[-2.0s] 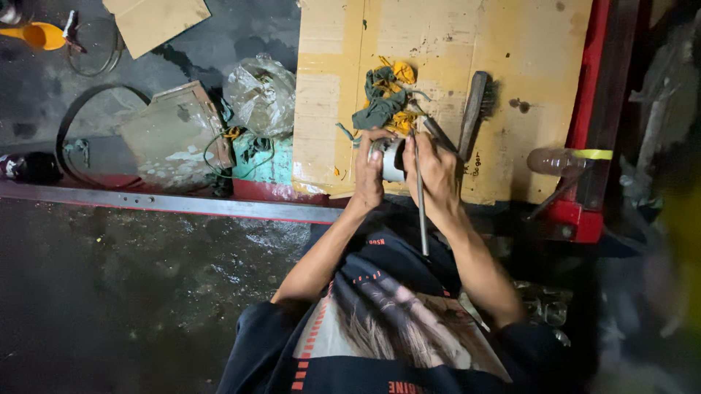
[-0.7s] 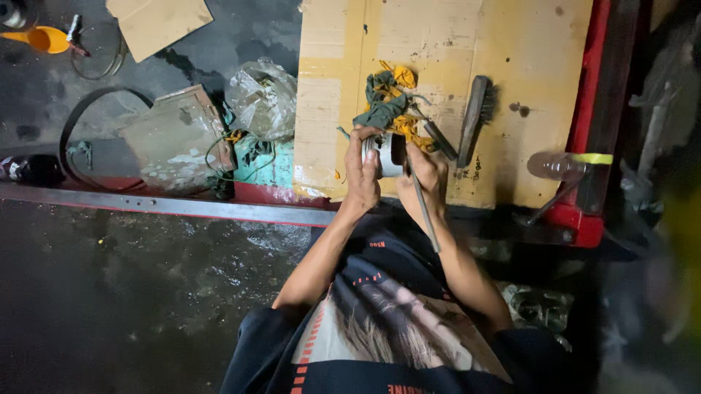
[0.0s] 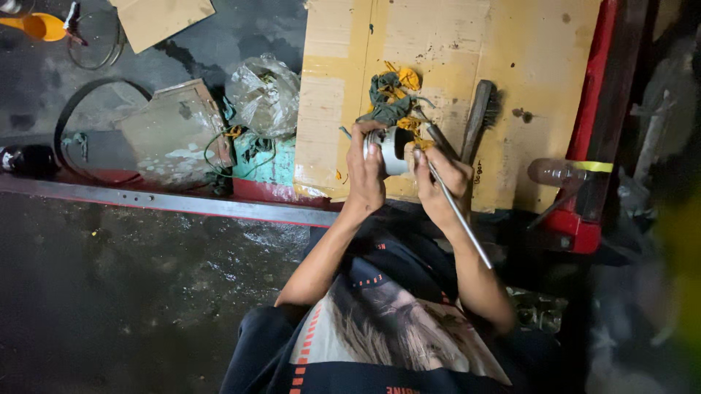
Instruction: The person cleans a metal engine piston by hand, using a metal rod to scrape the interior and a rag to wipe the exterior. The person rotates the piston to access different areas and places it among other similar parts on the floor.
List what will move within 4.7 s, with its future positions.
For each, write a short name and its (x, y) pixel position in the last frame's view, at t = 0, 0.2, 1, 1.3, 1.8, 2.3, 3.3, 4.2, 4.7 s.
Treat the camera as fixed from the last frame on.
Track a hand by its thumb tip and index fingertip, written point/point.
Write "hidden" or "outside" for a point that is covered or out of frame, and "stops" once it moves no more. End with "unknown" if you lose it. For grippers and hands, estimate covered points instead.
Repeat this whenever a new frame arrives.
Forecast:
metal engine piston: (390, 151) (400, 157) (376, 155) (375, 157) (381, 156) (386, 156) stops
long metal rod: (456, 210) (448, 205) (472, 208) (488, 216) (497, 211) (484, 217) (451, 202) (450, 178) (451, 170)
left hand: (373, 146)/(380, 127) (390, 153)/(389, 134) (354, 131)/(381, 133) (356, 136)/(387, 113) (353, 141)/(385, 127) (353, 145)/(377, 135) (368, 136)/(380, 142) (364, 138)/(377, 141) (362, 138)/(376, 141)
right hand: (419, 155)/(425, 167) (426, 157)/(422, 145) (420, 167)/(433, 184) (447, 165)/(438, 174) (471, 155)/(466, 149) (426, 182)/(435, 164) (392, 166)/(399, 158) (387, 165)/(391, 159) (387, 159)/(389, 155)

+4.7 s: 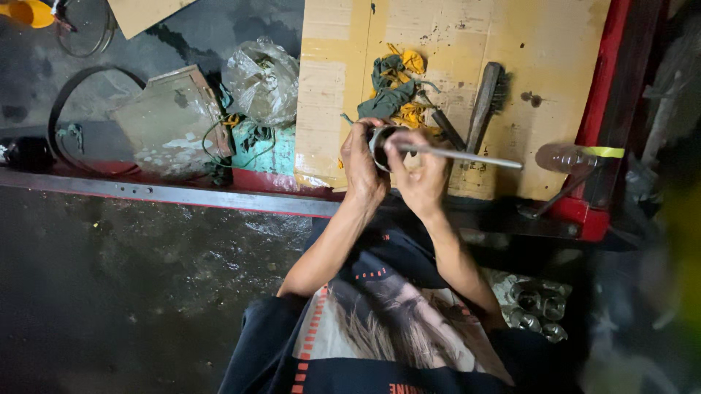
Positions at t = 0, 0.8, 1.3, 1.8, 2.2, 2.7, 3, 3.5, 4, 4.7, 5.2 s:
metal engine piston: (388, 147) (387, 142) (386, 140) (384, 135) (384, 138) (385, 136) (387, 138) (383, 138) (392, 147) (390, 153) (398, 166)
long metal rod: (456, 154) (450, 146) (456, 134) (448, 136) (448, 133) (442, 138) (439, 151) (439, 144) (508, 165) (453, 174) (535, 185)
left hand: (362, 123)/(377, 126) (361, 118)/(376, 122) (362, 116)/(376, 120) (361, 113)/(376, 116) (360, 114)/(376, 117) (362, 113)/(376, 116) (361, 116)/(376, 120) (357, 114)/(374, 119) (366, 114)/(384, 123) (374, 126)/(388, 130) (381, 137)/(415, 140)
right hand: (388, 144)/(391, 140) (388, 138)/(390, 131) (394, 132)/(394, 128) (379, 138)/(379, 131) (390, 128)/(393, 120) (392, 128)/(393, 124) (385, 143)/(387, 135) (387, 133)/(388, 125) (432, 147)/(436, 135) (400, 146)/(403, 136) (441, 165)/(445, 156)

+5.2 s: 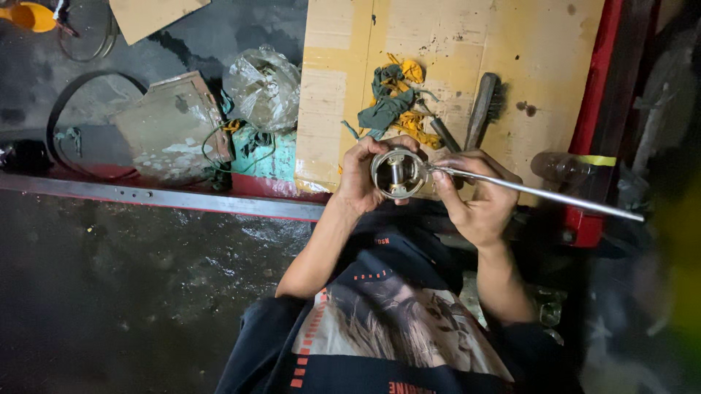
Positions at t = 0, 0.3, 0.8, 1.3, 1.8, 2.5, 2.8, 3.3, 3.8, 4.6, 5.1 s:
metal engine piston: (398, 173) (392, 177) (382, 176) (387, 164) (385, 168) (388, 161) (385, 159) (384, 152) (388, 154) (398, 147) (396, 148)
long metal rod: (532, 192) (525, 196) (532, 222) (513, 222) (430, 233) (435, 211) (427, 216) (426, 205) (430, 198) (444, 183) (444, 189)
left hand: (382, 144)/(415, 148) (379, 145)/(409, 154) (378, 143)/(399, 160) (361, 145)/(391, 140) (349, 148)/(390, 148) (353, 133)/(390, 135) (352, 131)/(386, 134) (354, 121)/(385, 128) (360, 120)/(390, 133) (374, 110)/(400, 124) (378, 106)/(400, 124)
right hand: (441, 172)/(444, 163) (433, 176)/(438, 169) (442, 192)/(448, 181) (437, 190)/(442, 180) (379, 187)/(380, 178) (398, 180)/(401, 179) (386, 181)/(391, 177) (388, 172)/(386, 165) (387, 174)/(389, 171) (404, 153)/(399, 154) (400, 166)/(401, 171)

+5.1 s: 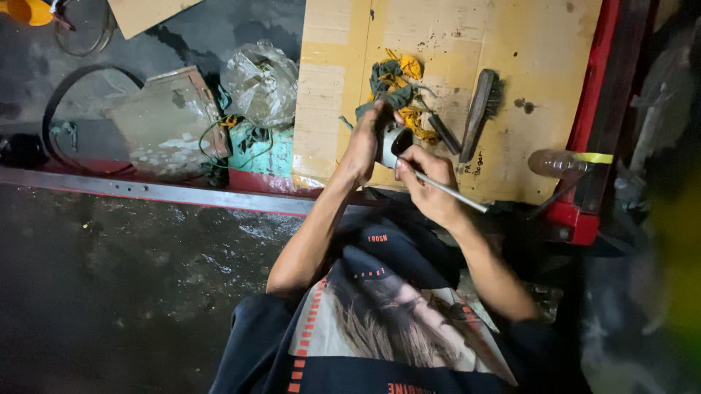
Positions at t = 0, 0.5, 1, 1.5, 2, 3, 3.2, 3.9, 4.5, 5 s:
long metal rod: (441, 187) (462, 176) (468, 170) (450, 177) (448, 188) (451, 187) (450, 189) (441, 207) (449, 206) (431, 216)
left hand: (376, 103)/(399, 121) (382, 103)/(404, 121) (387, 107)/(406, 125) (392, 112)/(407, 130) (387, 104)/(403, 120) (390, 112)/(406, 133) (387, 111)/(404, 134) (389, 107)/(405, 116) (381, 104)/(403, 108) (384, 100)/(407, 126)
right hand: (398, 163)/(399, 168) (422, 148)/(415, 149) (414, 151)/(410, 159) (424, 158)/(402, 156) (424, 160)/(402, 150) (418, 161)/(415, 174) (413, 173)/(406, 180) (411, 177)/(413, 185) (418, 171)/(417, 168) (404, 175)/(409, 171)

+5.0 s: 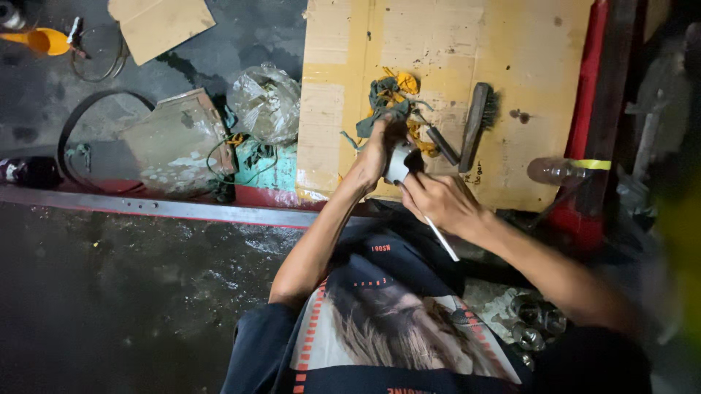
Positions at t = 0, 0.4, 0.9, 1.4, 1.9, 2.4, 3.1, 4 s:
metal engine piston: (402, 162) (403, 164) (404, 158) (383, 163) (394, 156) (398, 155) (388, 156) (385, 151)
long metal rod: (434, 227) (437, 223) (433, 222) (495, 231) (493, 214) (450, 202) (443, 196) (425, 202)
left hand: (385, 116)/(408, 140) (388, 123)/(410, 142) (387, 116)/(409, 138) (373, 111)/(396, 144) (369, 109)/(403, 136) (371, 117)/(396, 131) (361, 117)/(390, 135) (362, 112)/(385, 135)
right hand: (406, 187)/(411, 183) (416, 179)/(422, 178) (412, 183)/(414, 184) (468, 191)/(468, 199) (469, 179)/(471, 171) (423, 171)/(423, 162) (406, 172)/(404, 166) (397, 167)/(399, 160)

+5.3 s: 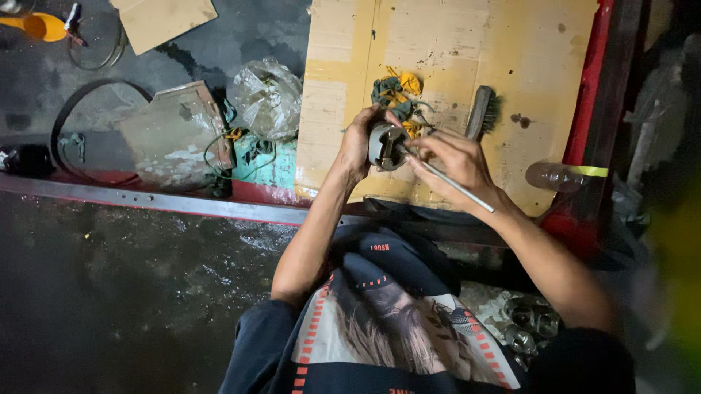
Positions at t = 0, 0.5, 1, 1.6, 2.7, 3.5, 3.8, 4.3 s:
metal engine piston: (387, 146) (389, 144) (391, 143) (392, 146) (393, 142) (396, 140) (392, 133) (396, 133)
long metal rod: (446, 178) (439, 193) (439, 189) (452, 179) (457, 163) (433, 181) (451, 154) (438, 164)
left hand: (374, 105)/(395, 125) (376, 100)/(396, 120) (375, 100)/(397, 119) (381, 99)/(402, 121) (380, 95)/(400, 116) (385, 104)/(402, 120) (379, 93)/(398, 110) (384, 98)/(401, 110)
right hand: (414, 161)/(411, 145) (408, 167)/(403, 148) (406, 157)/(410, 148) (407, 157)/(413, 146) (403, 149)/(407, 136) (411, 147)/(410, 134) (406, 137)/(407, 125) (407, 136)/(406, 129)

